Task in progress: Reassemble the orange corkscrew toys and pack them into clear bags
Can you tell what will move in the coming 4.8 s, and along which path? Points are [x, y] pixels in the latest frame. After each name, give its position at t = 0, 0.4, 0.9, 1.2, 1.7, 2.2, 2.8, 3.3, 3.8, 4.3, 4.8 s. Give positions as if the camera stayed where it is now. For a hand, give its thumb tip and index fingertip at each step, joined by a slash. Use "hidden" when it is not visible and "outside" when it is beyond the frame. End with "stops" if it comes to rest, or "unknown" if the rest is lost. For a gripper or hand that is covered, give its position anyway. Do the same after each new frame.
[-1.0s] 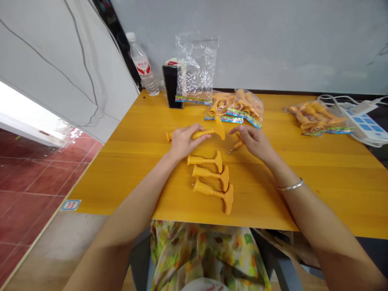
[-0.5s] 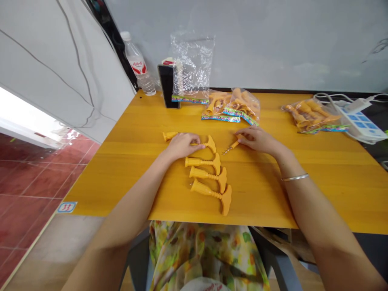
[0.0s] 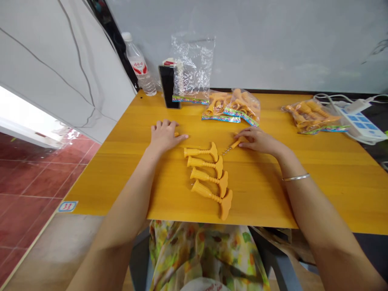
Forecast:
orange corkscrew sleeve: [175, 134] [190, 134] [199, 137] [196, 135] [202, 140] [204, 142] [203, 142] [201, 141] [199, 138] [203, 143] [197, 137]
orange corkscrew T-handle with metal screw: [239, 141] [235, 132] [227, 134] [231, 130] [226, 138] [222, 140] [223, 144] [222, 141] [218, 135] [222, 140] [216, 134]
left hand: [187, 136]/[178, 127] [197, 137]/[196, 133] [208, 142]/[206, 136] [204, 139]/[202, 133] [214, 144]/[211, 139] [214, 145]/[211, 142] [210, 144]/[208, 141] [210, 143]/[207, 140] [208, 139]/[205, 137] [210, 144]/[207, 140] [205, 137]/[201, 135]
right hand: [239, 145]/[235, 138] [236, 134]/[234, 129] [227, 136]/[227, 131] [232, 132]/[232, 127] [221, 140]/[221, 135] [219, 142]/[218, 138] [228, 132]/[223, 154] [219, 141]/[222, 150] [227, 132]/[220, 134] [219, 139]/[221, 147] [223, 133]/[225, 151]

